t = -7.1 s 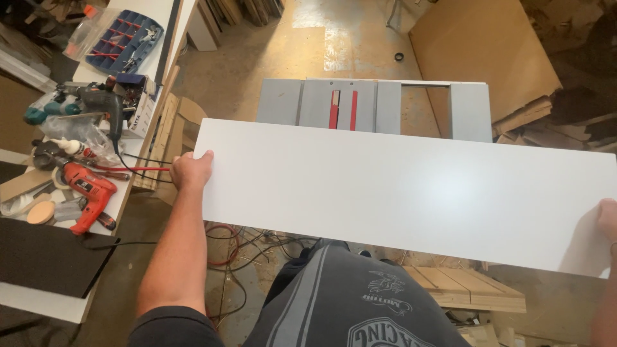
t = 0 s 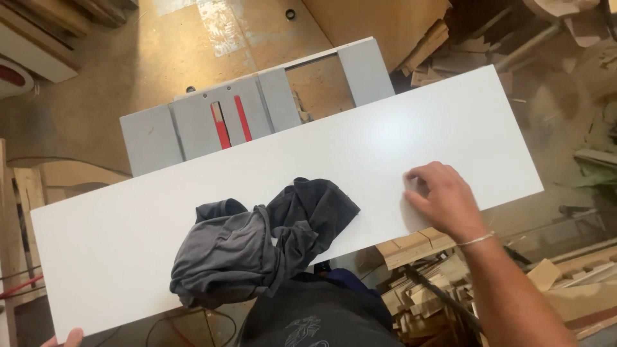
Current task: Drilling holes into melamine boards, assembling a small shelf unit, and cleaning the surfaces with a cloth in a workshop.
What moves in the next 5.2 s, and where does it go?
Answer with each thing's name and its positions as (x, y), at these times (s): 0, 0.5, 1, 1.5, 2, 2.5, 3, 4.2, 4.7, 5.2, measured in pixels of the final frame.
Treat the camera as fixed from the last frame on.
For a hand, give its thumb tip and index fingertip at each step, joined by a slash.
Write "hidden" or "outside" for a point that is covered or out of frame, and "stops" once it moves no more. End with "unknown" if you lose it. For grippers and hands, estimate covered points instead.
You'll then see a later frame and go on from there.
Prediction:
white melamine shelf unit: hidden hidden hidden (296, 194) (301, 191) (291, 190) (296, 191) (282, 195) (280, 197) (294, 196)
dark grey cloth: (260, 243) (260, 243) (260, 243) (260, 243) (260, 243) (260, 243) (260, 243) (210, 270) (449, 147) (500, 144)
right hand: (402, 193)/(403, 180) (401, 197)/(397, 185) (373, 213)/(368, 201) (369, 208)/(362, 203) (334, 190)/(359, 149) (375, 159)/(375, 140) (356, 158)/(357, 156) (254, 280)/(248, 221) (427, 156)/(439, 137) (488, 147)/(505, 104)

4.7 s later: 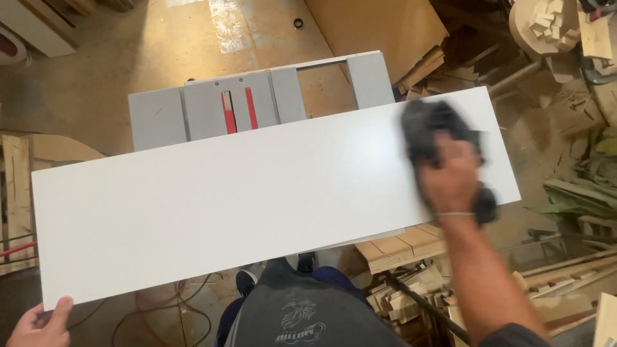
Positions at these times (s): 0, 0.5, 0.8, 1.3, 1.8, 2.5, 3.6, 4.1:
white melamine shelf unit: (278, 192) (293, 190) (292, 195) (283, 198) (273, 202) (214, 202) (109, 212) (112, 231)
dark grey cloth: (443, 154) (489, 156) (455, 161) (221, 197) (143, 259) (441, 190) (211, 191) (135, 174)
left hand: (72, 298)/(46, 311) (76, 298)/(59, 304) (79, 301)/(61, 308) (85, 299)/(63, 304) (81, 302)/(67, 299) (75, 306)/(56, 294) (35, 307)/(31, 294) (50, 304)/(39, 293)
right hand: (426, 158)/(438, 141) (480, 154)/(497, 119) (444, 150)/(455, 119) (175, 201)/(186, 166) (105, 273)/(97, 247) (412, 164)/(449, 167) (158, 225)/(135, 191) (61, 207)/(36, 185)

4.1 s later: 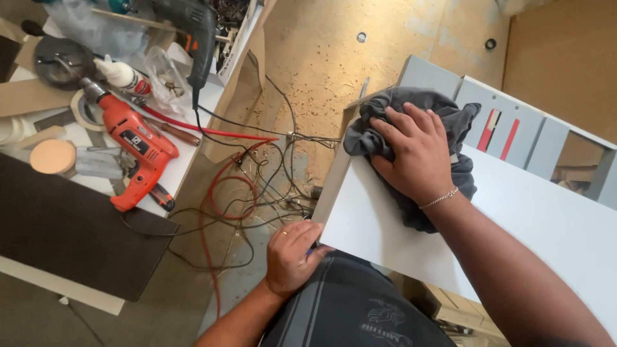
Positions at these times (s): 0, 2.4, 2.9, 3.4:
white melamine shelf unit: (496, 246) hidden hidden (510, 239)
dark grey cloth: (413, 149) outside outside (615, 295)
right hand: (375, 157)/(373, 123) outside outside outside

